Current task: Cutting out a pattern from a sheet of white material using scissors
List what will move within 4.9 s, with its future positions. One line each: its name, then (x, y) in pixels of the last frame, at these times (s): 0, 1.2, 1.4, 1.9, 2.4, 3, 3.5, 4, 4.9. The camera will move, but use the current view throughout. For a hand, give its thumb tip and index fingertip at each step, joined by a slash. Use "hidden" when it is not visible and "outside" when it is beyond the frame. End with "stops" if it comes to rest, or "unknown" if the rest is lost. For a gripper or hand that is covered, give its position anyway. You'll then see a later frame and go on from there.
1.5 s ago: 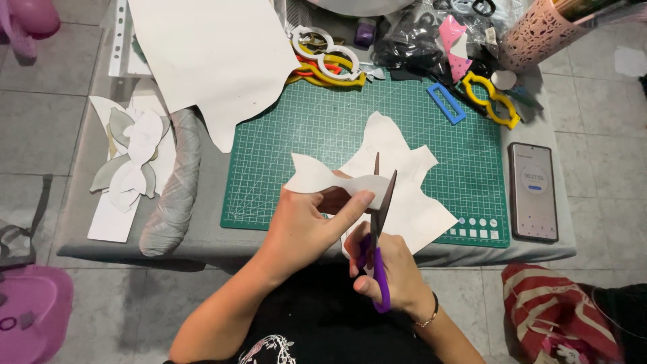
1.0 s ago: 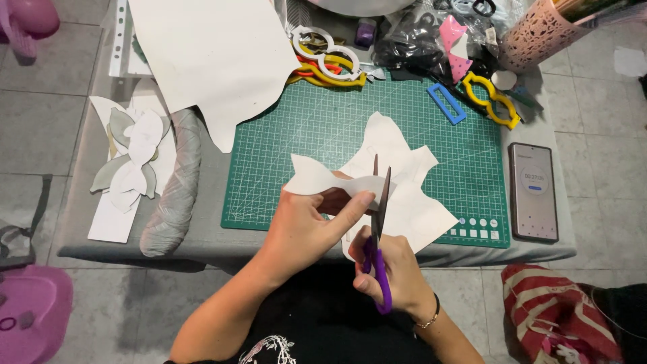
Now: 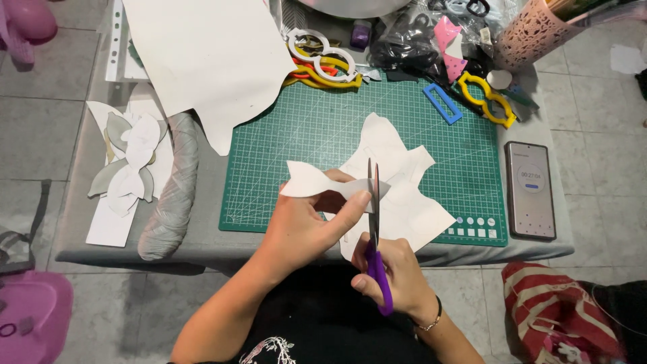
purple-handled scissors: (375, 238) (373, 229) (372, 229) (368, 227) (395, 225) (398, 172) (544, 289) (552, 287) (448, 175)
small white bow cutout: (335, 185) (347, 207) (347, 205) (339, 203) (317, 181) (278, 140) stops
white strip with traced bow pattern: hidden hidden hidden hidden hidden (362, 182) (362, 182) (368, 180) (376, 177)
left hand: (363, 195)/(366, 195) (371, 193)/(370, 205) (369, 191)/(368, 202) (360, 191)/(356, 202) (335, 176)/(335, 179) (336, 196)/(340, 185) (383, 242)/(381, 239) (401, 208)/(385, 194) (357, 201)/(355, 169)
right hand: (352, 278)/(366, 272) (350, 259)/(358, 273) (348, 254)/(356, 261) (348, 251)/(354, 259) (371, 243)/(376, 253) (394, 200)/(400, 191) (516, 307)/(521, 292) (500, 298)/(510, 286) (415, 194)/(425, 179)

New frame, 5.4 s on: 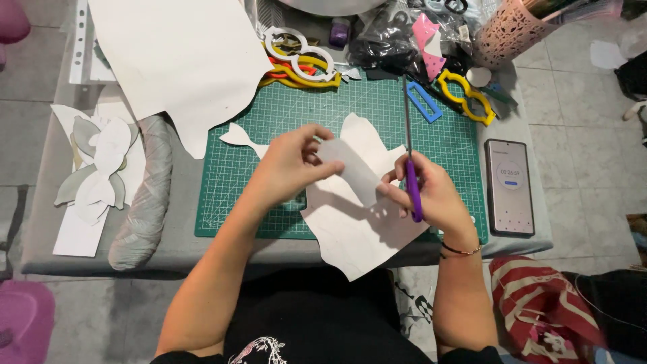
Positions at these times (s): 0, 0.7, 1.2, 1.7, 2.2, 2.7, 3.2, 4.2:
purple-handled scissors: (411, 162) (361, 238) (358, 232) (359, 236) (364, 241) (368, 239) (368, 236) (371, 232)
white strip with traced bow pattern: (351, 171) (343, 135) (349, 142) (350, 145) (354, 150) (361, 156) (367, 162) (375, 170)
left hand: (341, 170)/(333, 147) (347, 173)/(342, 181) (353, 184)/(348, 192) (354, 189)/(344, 201) (356, 195)/(340, 207) (358, 198)/(318, 214) (357, 198)/(329, 220) (355, 200)/(351, 218)
right hand: (378, 190)/(396, 179) (347, 275)/(341, 260) (342, 272)/(341, 260) (342, 277)/(342, 264) (347, 285)/(349, 269) (349, 283)/(356, 273) (351, 281)/(343, 261) (353, 278)/(356, 269)

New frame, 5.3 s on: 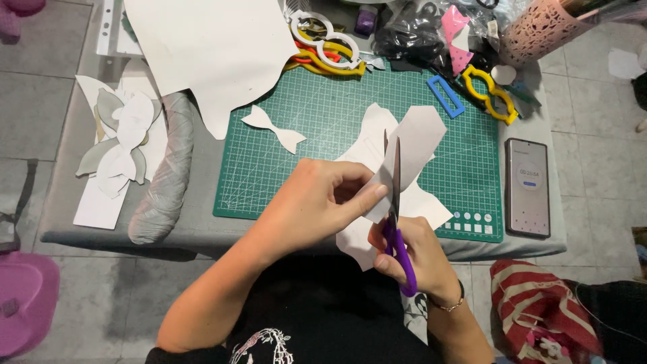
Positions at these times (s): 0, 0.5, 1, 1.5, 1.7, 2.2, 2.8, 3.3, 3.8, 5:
white strip with traced bow pattern: (405, 162) (393, 169) (388, 174) (387, 176) (384, 178) (387, 191) (385, 190) (383, 196) (379, 198) (365, 205)
left hand: (383, 191)/(355, 210) (384, 181)/(381, 190) (378, 185)/(376, 195) (382, 183)/(377, 186) (382, 170)/(373, 180) (383, 180)/(362, 205) (383, 173)/(373, 191) (379, 181)/(369, 198) (382, 178)/(347, 200) (378, 185)/(330, 195)
right hand: (374, 259)/(383, 252) (372, 259)/(363, 248) (354, 258)/(360, 255) (357, 254)/(366, 254) (357, 257)/(362, 256) (367, 267)/(355, 239) (362, 259)/(359, 244) (368, 262)/(358, 245) (372, 256)/(361, 250) (371, 256)/(387, 259)

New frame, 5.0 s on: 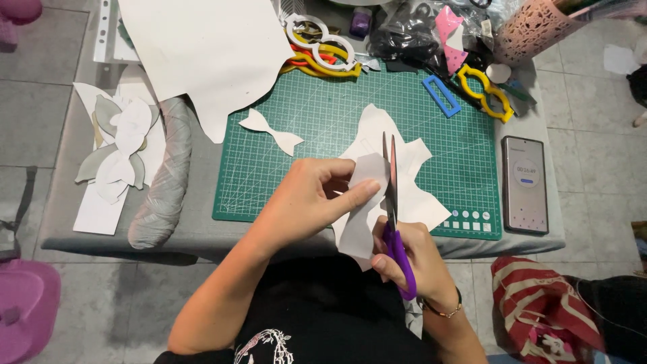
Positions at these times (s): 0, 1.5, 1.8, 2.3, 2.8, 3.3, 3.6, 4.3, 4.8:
white strip with traced bow pattern: (363, 205) (357, 181) (357, 172) (353, 157) (354, 159) (354, 161) (353, 161) (353, 163) (358, 196)
left hand: (376, 185)/(328, 196) (378, 177)/(376, 175) (380, 172)/(368, 190) (381, 169)/(364, 176) (374, 176)/(370, 173) (372, 177)/(368, 179) (374, 177)/(371, 179) (381, 166)/(377, 168) (385, 185)/(389, 189)
right hand: (370, 256)/(386, 258) (359, 234)/(365, 242) (364, 245)/(368, 247) (370, 264)/(374, 249) (377, 273)/(373, 253) (372, 268)/(383, 256) (368, 263)/(383, 255) (366, 261)/(382, 258) (362, 254)/(360, 252)

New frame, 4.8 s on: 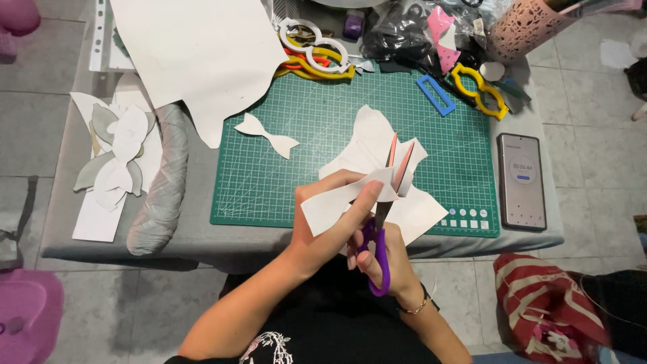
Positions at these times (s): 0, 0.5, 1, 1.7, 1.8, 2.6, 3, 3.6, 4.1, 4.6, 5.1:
purple-handled scissors: (380, 220) (378, 222) (374, 218) (396, 214) (430, 208) (468, 229) (481, 229) (395, 203) (358, 233) (362, 230) (366, 234)
white strip with traced bow pattern: (350, 198) (347, 199) (346, 188) (340, 187) (336, 185) (314, 197) (341, 213) (342, 162) (345, 151) (350, 155) (355, 156)
left hand: (375, 187)/(380, 191) (374, 185)/(378, 190) (373, 178)/(373, 182) (373, 174)/(370, 187) (369, 172)/(367, 187) (338, 202)/(342, 196) (358, 228)/(345, 231) (346, 196)/(346, 196) (348, 186)/(340, 195) (353, 189)/(346, 201) (355, 193)/(343, 204)
right hand: (355, 256)/(355, 254) (348, 247)/(354, 254) (348, 235)/(353, 247) (360, 235)/(376, 243) (378, 218)/(400, 229) (443, 258)/(456, 252) (439, 254)/(452, 249) (361, 229)/(373, 236) (341, 269)/(342, 259) (346, 269)/(345, 258) (349, 272)/(354, 266)

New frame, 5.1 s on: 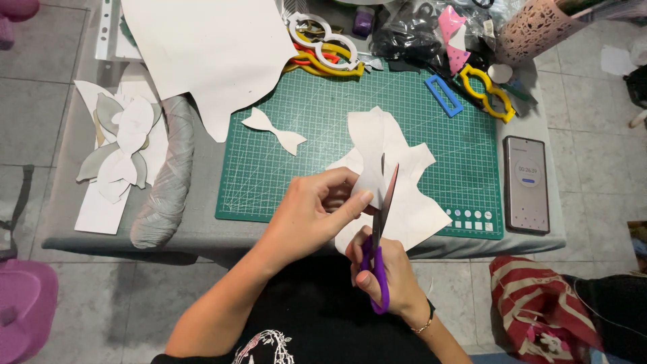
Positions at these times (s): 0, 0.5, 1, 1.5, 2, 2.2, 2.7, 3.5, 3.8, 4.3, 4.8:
white strip with traced bow pattern: (370, 159) (371, 159) (382, 164) (381, 165) (383, 173) (384, 174) (390, 181) (391, 183) (383, 186) (389, 189) (379, 191)
left hand: (370, 196)/(357, 206) (371, 192)/(368, 202) (375, 197)/(371, 207) (372, 195)/(366, 210) (372, 203)/(354, 218) (372, 204)/(358, 219) (373, 205)/(369, 216) (376, 204)/(363, 221) (374, 190)/(367, 197) (374, 198)/(373, 203) (373, 200)/(370, 204)
right hand: (362, 275)/(363, 268) (360, 278)/(365, 271) (364, 277)/(359, 267) (360, 274)/(368, 269) (364, 277)/(366, 266) (365, 277)/(376, 271) (367, 278)/(370, 272) (364, 272)/(380, 269) (361, 274)/(375, 269) (360, 274)/(364, 265) (359, 274)/(360, 272)

